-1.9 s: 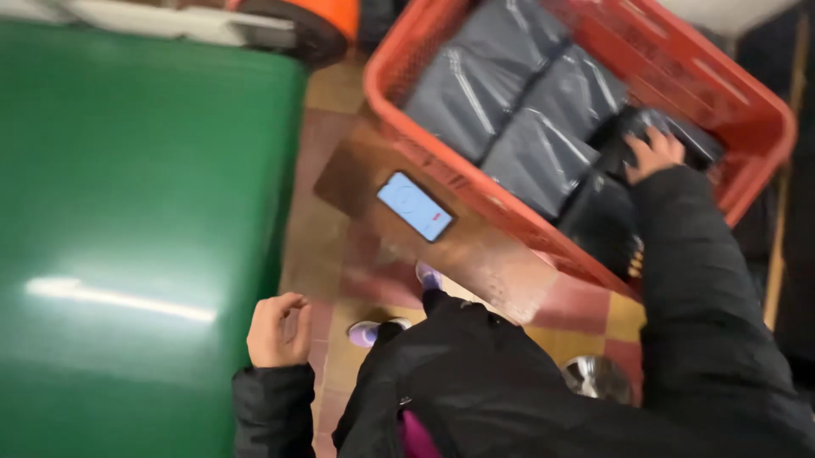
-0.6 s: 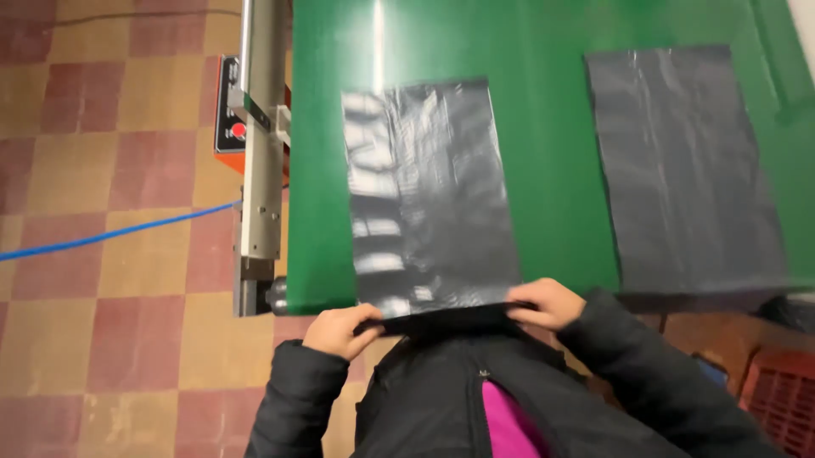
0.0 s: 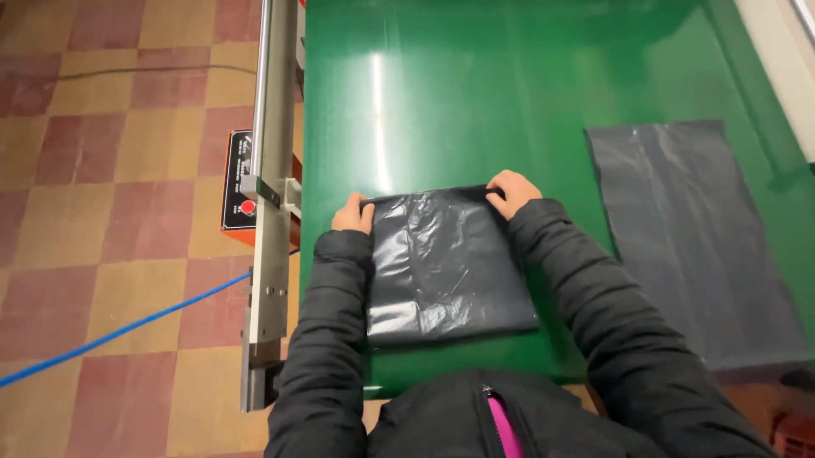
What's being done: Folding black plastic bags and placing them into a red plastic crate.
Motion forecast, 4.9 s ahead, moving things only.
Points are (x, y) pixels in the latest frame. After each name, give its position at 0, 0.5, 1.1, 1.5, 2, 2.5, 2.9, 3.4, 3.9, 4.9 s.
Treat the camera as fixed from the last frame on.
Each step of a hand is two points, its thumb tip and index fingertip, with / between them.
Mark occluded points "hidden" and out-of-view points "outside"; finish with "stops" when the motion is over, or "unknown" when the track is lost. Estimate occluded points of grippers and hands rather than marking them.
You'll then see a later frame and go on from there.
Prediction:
black plastic bag: (446, 267) (443, 283) (422, 303) (427, 293) (441, 300) (439, 302) (424, 305) stops
black plastic bag: (694, 248) (694, 248) (694, 248) (694, 248) (694, 248) (694, 248) (694, 248) (671, 273) (602, 243) (626, 273)
left hand: (372, 201)/(364, 198) (413, 248)/(401, 223) (332, 302)/(348, 285) (419, 318)/(402, 278) (408, 374)/(405, 364) (425, 301)/(406, 300) (604, 403)/(654, 382) (652, 348)/(654, 343) (539, 181)/(526, 180) (574, 280)/(558, 247)
right hand: (489, 193)/(492, 185) (472, 216)/(473, 204) (492, 333)/(488, 329) (408, 325)/(413, 278) (418, 375)/(403, 355) (496, 355)/(480, 347) (653, 409)/(661, 376) (785, 380)/(780, 355) (674, 185)/(691, 164) (697, 310)/(694, 299)

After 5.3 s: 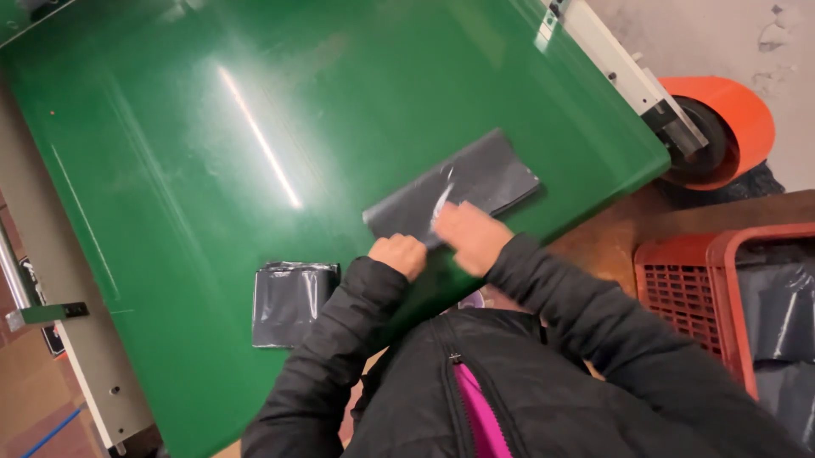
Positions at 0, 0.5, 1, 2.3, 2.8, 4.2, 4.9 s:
black plastic bag: (293, 304) (293, 304) (293, 304) (365, 333) outside hidden hidden
black plastic bag: (452, 193) (488, 199) (438, 247) (379, 345) outside hidden hidden
black plastic bag: hidden hidden hidden hidden hidden (162, 362) (217, 424)
left hand: (421, 257)/(415, 255) (456, 182)/(442, 185) (394, 293)/(377, 289) (379, 358)/(378, 347) (486, 400)/(493, 383) outside outside
right hand: (458, 249)/(437, 225) (511, 211)/(499, 203) (451, 263)/(454, 233) (410, 364)/(411, 325) outside outside (359, 450)/(353, 443)

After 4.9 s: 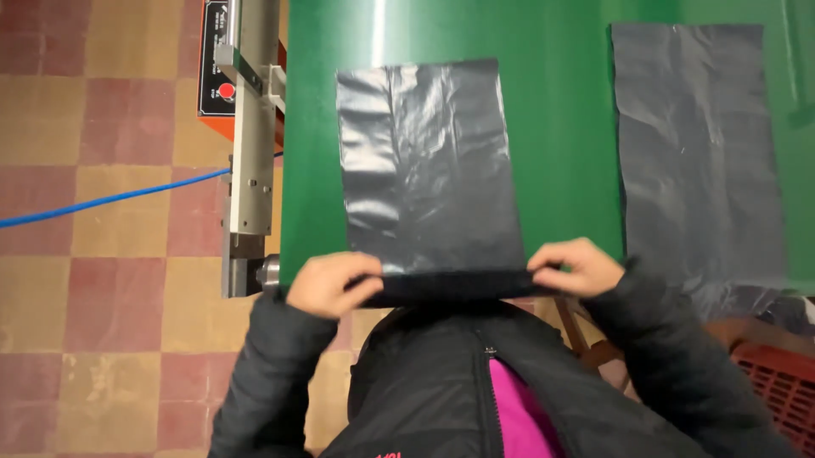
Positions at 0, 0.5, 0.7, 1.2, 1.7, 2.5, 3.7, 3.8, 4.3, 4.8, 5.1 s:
black plastic bag: (430, 191) (426, 170) (427, 162) (423, 168) (417, 187) (461, 201) (485, 204) stops
black plastic bag: (698, 163) (698, 163) (698, 163) (698, 163) (698, 163) (698, 163) (697, 222) (693, 186) (625, 179) (636, 182) (643, 197)
left hand: (377, 284)/(377, 271) (357, 102)/(349, 93) (354, 88)/(343, 83) (417, 145)/(409, 130) (325, 168)/(345, 157) (419, 186)/(427, 203) (704, 305)/(722, 300) (687, 230)/(687, 225) (587, 112)/(573, 98) (616, 141)/(615, 144) (561, 155)/(578, 162)
right hand: (538, 276)/(532, 270) (465, 86)/(467, 81) (466, 73)/(467, 67) (448, 102)/(448, 90) (474, 211)/(470, 205) (459, 254)/(452, 244) (802, 328)/(782, 311) outside/(814, 274) (723, 115)/(752, 84) (729, 120)/(733, 105) (744, 223)/(742, 215)

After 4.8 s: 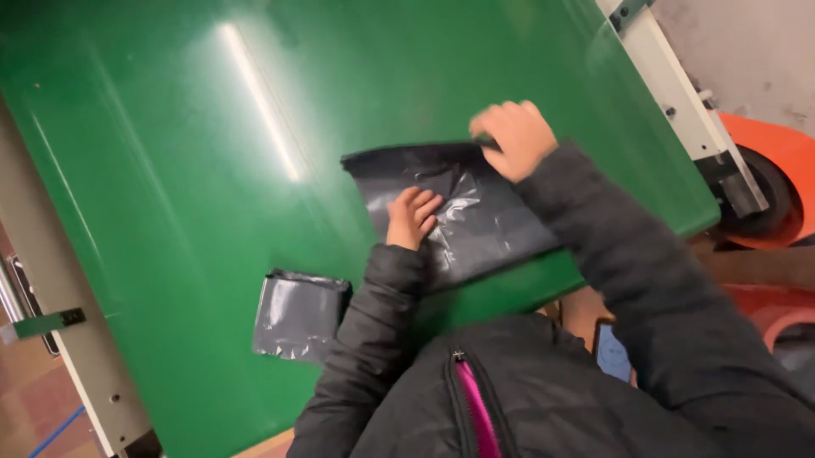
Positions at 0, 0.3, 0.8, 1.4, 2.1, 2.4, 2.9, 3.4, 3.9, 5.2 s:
black plastic bag: (299, 317) (299, 317) (299, 317) (299, 317) (299, 317) (318, 329) (367, 357) (808, 391) (786, 351) hidden
black plastic bag: (461, 214) (471, 224) (507, 225) (538, 219) (337, 291) (348, 289) (356, 315) (794, 374) (775, 338) hidden
left hand: (405, 200)/(420, 188) (362, 236)/(395, 221) (478, 299)/(477, 294) (518, 233)/(486, 220) (276, 354)/(250, 351) (294, 314)/(264, 307) (357, 351)/(342, 331) (506, 374)/(518, 358) (469, 373)/(466, 352) outside
right hand: (485, 149)/(478, 136) (549, 248)/(539, 245) (505, 311)/(487, 285) (568, 248)/(552, 240) (335, 342)/(337, 310) (331, 320)/(344, 293) (386, 358)/(391, 302) outside (799, 378)/(805, 397) (339, 451)/(300, 421)

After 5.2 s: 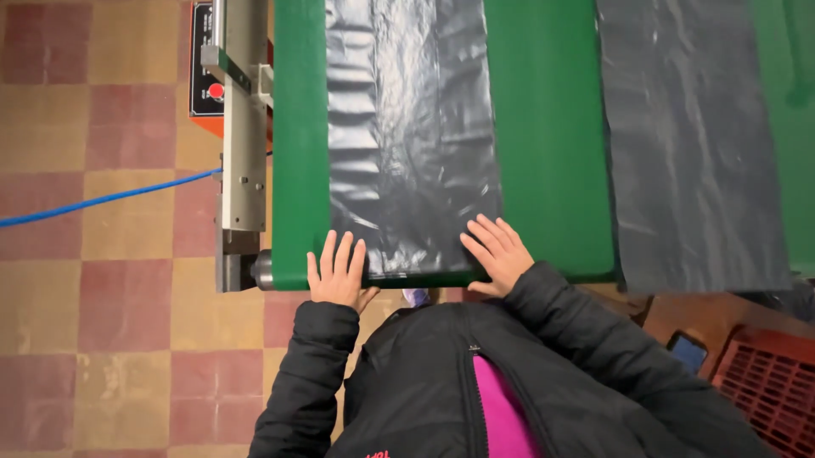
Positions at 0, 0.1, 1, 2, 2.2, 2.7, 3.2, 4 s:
black plastic bag: (413, 134) (416, 145) (433, 153) (416, 181) (409, 178) (450, 181) (454, 179) (434, 183)
black plastic bag: (690, 140) (690, 140) (690, 140) (690, 140) (690, 140) (690, 140) (690, 140) (690, 172)
left hand: (374, 290)/(362, 243) (367, 286)/(364, 257) (363, 75)/(353, 72) (331, 193)/(328, 168) (355, 223)/(351, 203) (411, 149)/(417, 179) (483, 178)/(469, 146) (658, 260)/(663, 254)
right hand: (472, 286)/(463, 236) (481, 284)/(469, 252) (471, 73)/(471, 54) (472, 201)/(467, 195) (470, 211)/(458, 190) (467, 206)/(461, 199) (543, 295)/(527, 293) (760, 294)/(761, 281)

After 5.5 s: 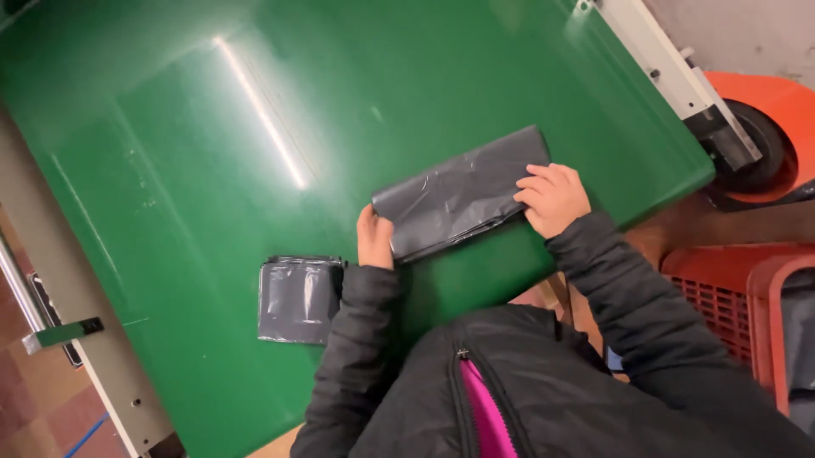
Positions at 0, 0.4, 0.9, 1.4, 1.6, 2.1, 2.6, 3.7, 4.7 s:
black plastic bag: (301, 300) (301, 300) (301, 300) (301, 300) (301, 300) (335, 301) (345, 323) outside hidden
black plastic bag: (461, 193) (478, 192) (514, 190) (490, 226) (357, 304) (331, 300) (348, 324) outside hidden
left hand: (382, 216)/(380, 201) (438, 249)/(435, 247) (480, 182)/(459, 188) (454, 273)/(442, 265) (317, 332)/(301, 330) (306, 293)/(277, 288) (334, 317)/(330, 295) (634, 398)/(660, 386) (399, 437)/(376, 416)
right hand: (528, 204)/(520, 195) (471, 260)/(453, 238) (540, 206)/(536, 205) (512, 230)/(513, 218) (383, 307)/(376, 274) (343, 300)/(354, 257) (343, 337)/(330, 277) outside (473, 433)/(456, 409)

